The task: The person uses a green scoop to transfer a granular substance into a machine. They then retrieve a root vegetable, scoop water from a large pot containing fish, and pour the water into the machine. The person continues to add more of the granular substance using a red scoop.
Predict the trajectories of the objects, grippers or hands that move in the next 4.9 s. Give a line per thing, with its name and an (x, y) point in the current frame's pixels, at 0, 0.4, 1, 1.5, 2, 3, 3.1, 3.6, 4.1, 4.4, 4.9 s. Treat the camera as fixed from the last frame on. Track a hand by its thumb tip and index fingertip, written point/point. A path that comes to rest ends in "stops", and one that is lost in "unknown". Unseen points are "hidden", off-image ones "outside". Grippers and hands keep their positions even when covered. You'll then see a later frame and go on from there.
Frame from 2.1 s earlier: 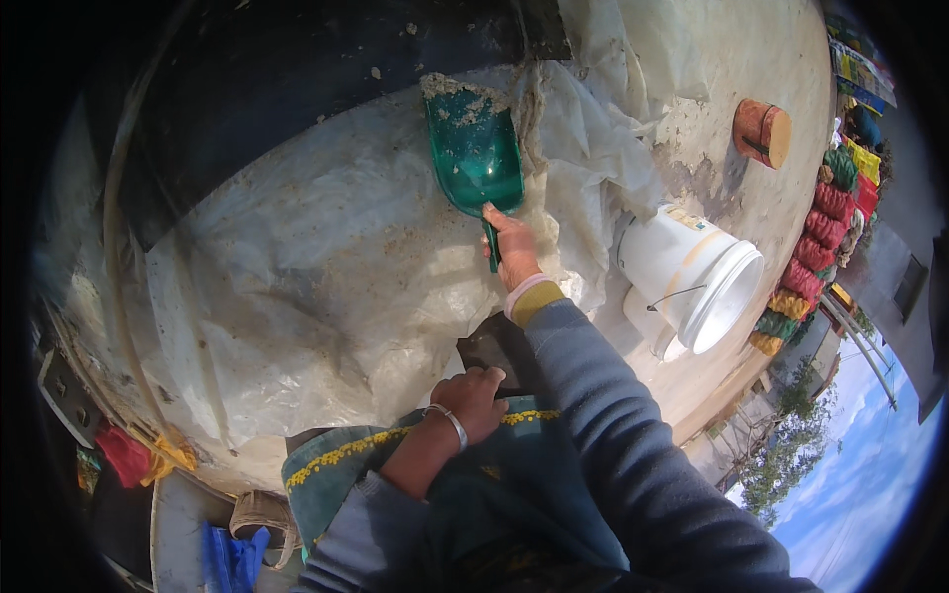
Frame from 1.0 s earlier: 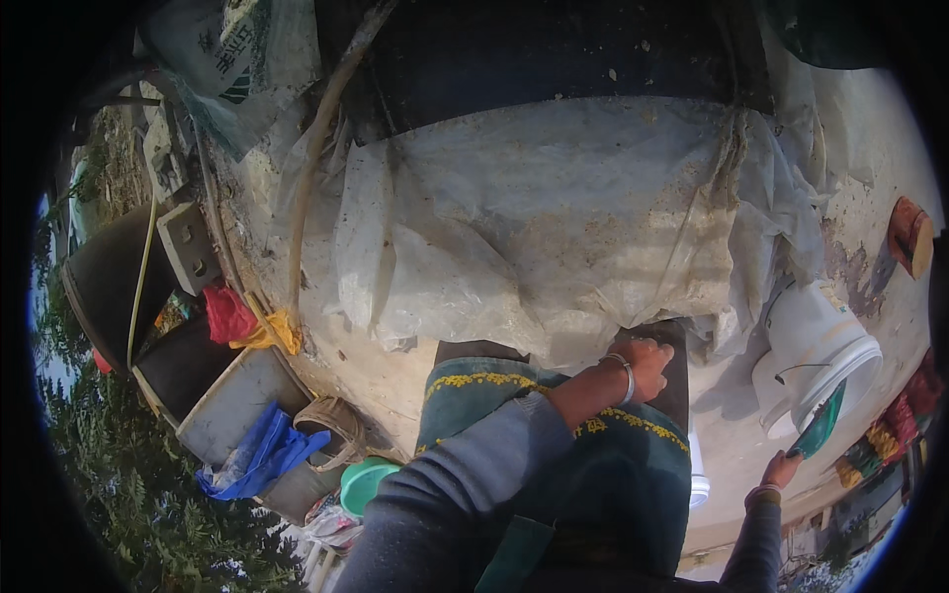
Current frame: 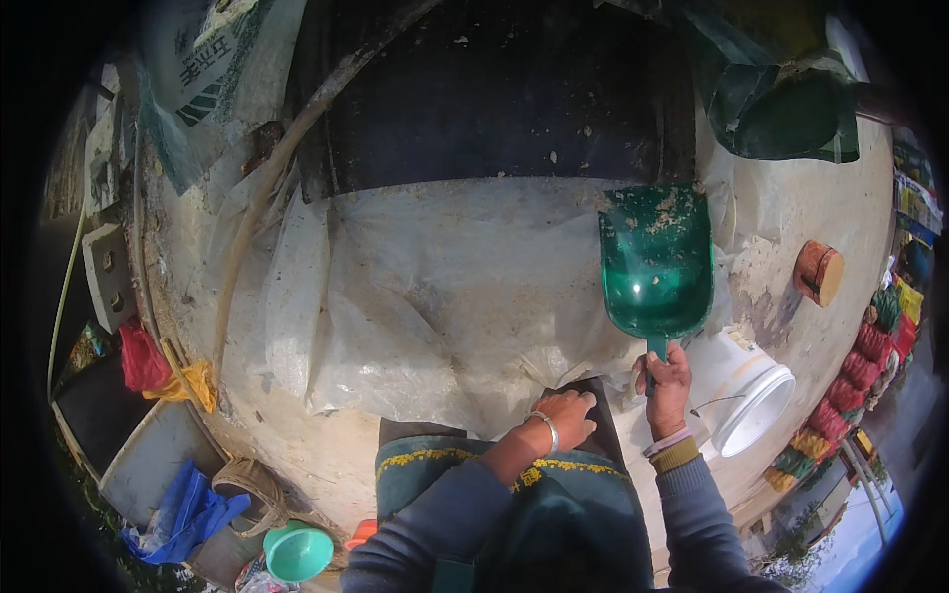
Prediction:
green plastic scoop: (655, 264) (573, 236) (561, 232) stops
translucent white plastic sheet: (467, 296) (467, 296) (467, 296) (467, 296) (407, 279) (406, 286) (402, 288) (418, 295) (334, 291) stops
left hand: (592, 425)/(589, 402) (599, 412)/(593, 388) (563, 366)/(564, 357) (526, 372)/(527, 355) (313, 526)/(310, 523) (319, 564)/(319, 561) (289, 552)/(289, 548) (171, 506)/(168, 491) (143, 348)/(146, 338) (178, 317)/(181, 308) (184, 336)/(186, 326)
right hand: (654, 353)/(654, 349) (592, 290)/(586, 297) (518, 415)/(525, 386) (515, 363)/(519, 351) (561, 331)/(549, 301) (620, 372)/(619, 342) (614, 384)/(613, 357) (617, 418)/(614, 389) (317, 373)/(324, 357) (242, 249)/(245, 237) (269, 168)/(282, 153)

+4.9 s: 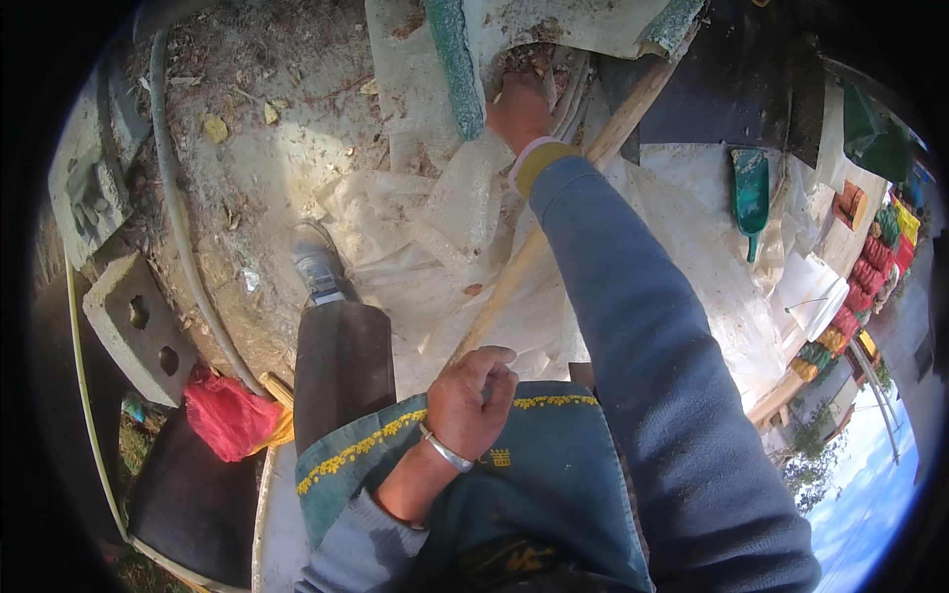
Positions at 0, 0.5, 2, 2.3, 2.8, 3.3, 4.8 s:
handful of sweet potato scraps: hidden (563, 89) (542, 217) (493, 172) (497, 172) hidden (508, 126)
left hand: (508, 376)/(506, 360) (518, 364)/(515, 351) (504, 334)/(501, 320) (507, 336)/(505, 323) (501, 346)/(501, 330) (500, 356)/(500, 340) (521, 385)/(516, 372)
right hand: (487, 103)/(505, 84) (546, 92)/(555, 81) (527, 207)/(532, 205) (474, 155)/(484, 151) (477, 180)/(494, 156) (456, 181)/(471, 159) (514, 95)/(511, 92)

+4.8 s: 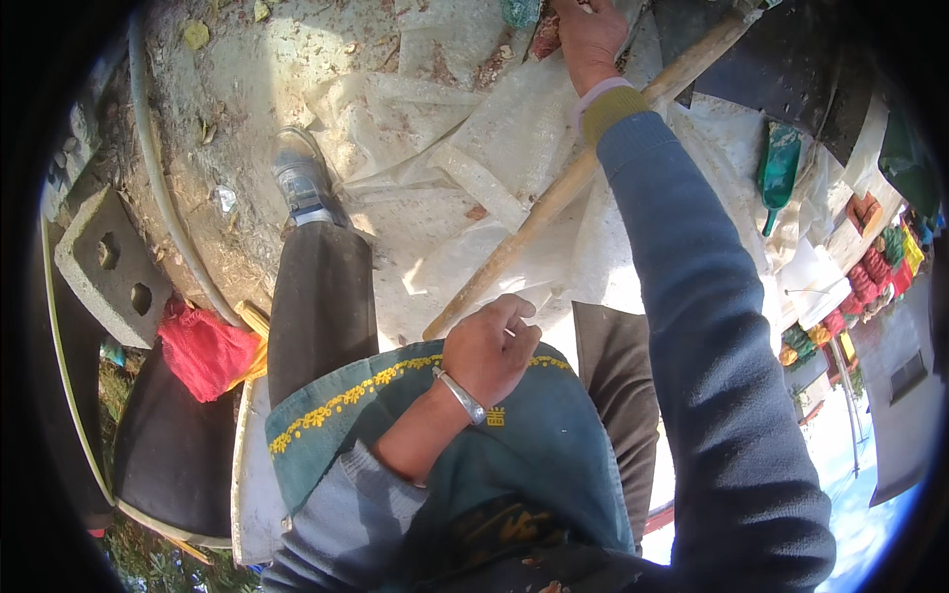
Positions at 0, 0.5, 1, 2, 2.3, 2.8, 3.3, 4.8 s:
translucent white plastic sheet: (571, 215) (571, 215) (571, 215) (571, 215) (571, 215) (571, 215) (571, 215) (645, 223)
handful of sweet potato scraps: (546, 37) (601, 363) hidden hidden hidden hidden hidden hidden
left hand: (532, 331)/(527, 315) (518, 304)/(514, 286) (269, 461)/(267, 456) (321, 471)/(323, 471) (323, 484)/(324, 485) (326, 494)/(326, 496) (227, 472)/(227, 473) (459, 384)/(454, 365)
right hand: (557, 5)/(554, 2) (619, 312)/(616, 291) unknown

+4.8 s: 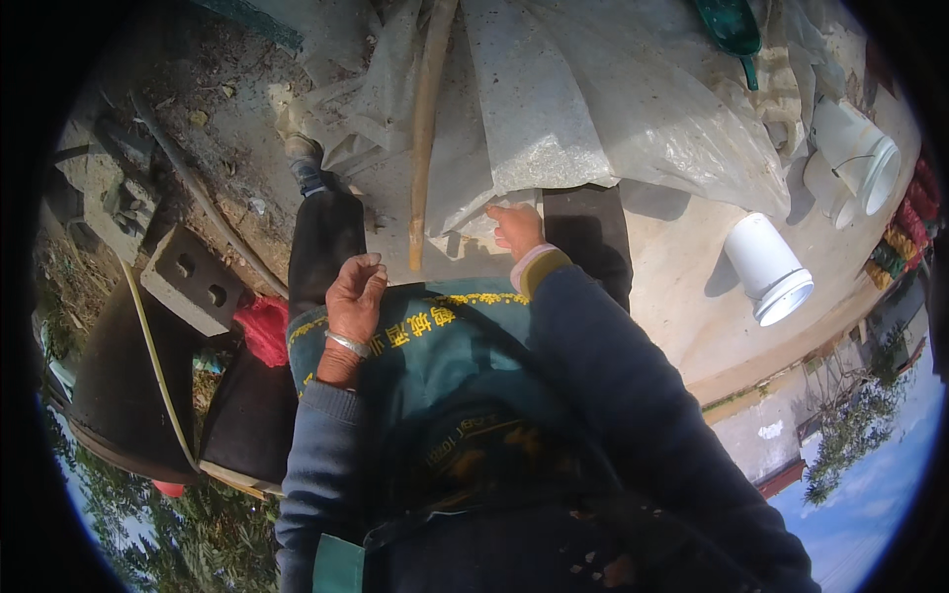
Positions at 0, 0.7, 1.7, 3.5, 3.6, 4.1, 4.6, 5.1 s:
translucent white plastic sheet: (586, 111) (585, 103) (574, 72) stops
left hand: (380, 271)/(376, 257) (433, 255)/(427, 243) (480, 202)/(476, 205) (488, 429)/(489, 422) (515, 436)/(515, 430) (639, 395)/(643, 390) (650, 407)/(653, 403) (593, 425)/(600, 422)
right hand: (486, 205)/(504, 205) (467, 205)/(467, 208) (525, 155)/(507, 158) (830, 242)/(818, 230) (830, 217)/(821, 208) (876, 164)/(870, 155) (837, 201)/(832, 198) (759, 320)/(760, 316)

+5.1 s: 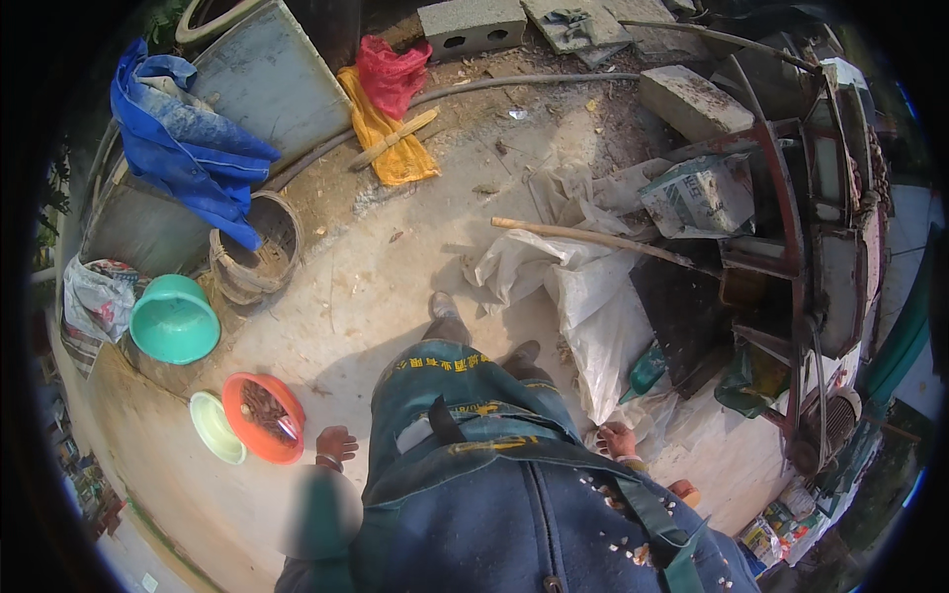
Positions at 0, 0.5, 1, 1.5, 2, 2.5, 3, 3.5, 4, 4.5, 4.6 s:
partly peeled red sweet potato: hidden hidden hidden (493, 253) (493, 253) (495, 247) (480, 177) (465, 178) (453, 175) (428, 197) (424, 193)
dry brown leaf: (485, 188) (485, 188) (485, 188) (485, 188) (485, 188) (485, 188) (482, 186) (474, 182) (442, 190) stops
left hand: (342, 427)/(348, 433) (358, 419)/(359, 418) (357, 425)/(355, 427) (285, 349)/(289, 350) (348, 329)/(356, 334) (370, 289)/(365, 287) (399, 253)/(388, 251) (408, 244)/(408, 243) (447, 192)/(456, 197) (430, 201)/(439, 206) (426, 199)/(435, 204)
right hand: (604, 425)/(602, 427) (606, 441)/(603, 441) (605, 430)/(601, 432) (538, 271)/(537, 273) (505, 240)/(511, 237) (499, 263)/(510, 263) (484, 184)/(489, 185) (478, 179)/(475, 190) (463, 186)/(466, 188) (501, 150)/(504, 140) (492, 153)/(497, 148)

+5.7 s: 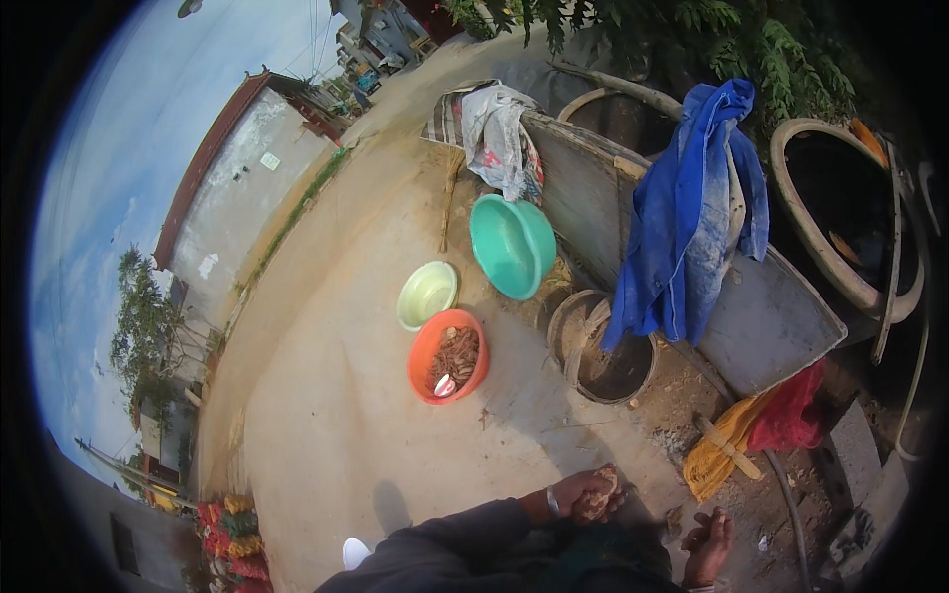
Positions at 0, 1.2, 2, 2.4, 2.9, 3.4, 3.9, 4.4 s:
partly peeled red sweet potato: (599, 492) (584, 487) (590, 486) (587, 489) (606, 489) (606, 476) (720, 497) (725, 534)
small dark root chunk: (697, 537) hidden (759, 564) (826, 567) (768, 585) hidden hidden hidden
left hand: (609, 484)/(617, 488) (599, 471)/(610, 476) (603, 478)/(612, 481) (596, 467)/(607, 475) (618, 467)/(624, 481) (619, 455)/(625, 468) (732, 436)/(752, 487) (715, 544)/(718, 521)
right hand: (721, 517)/(711, 522) (769, 534)/(754, 538) (790, 542)/(772, 550) unknown

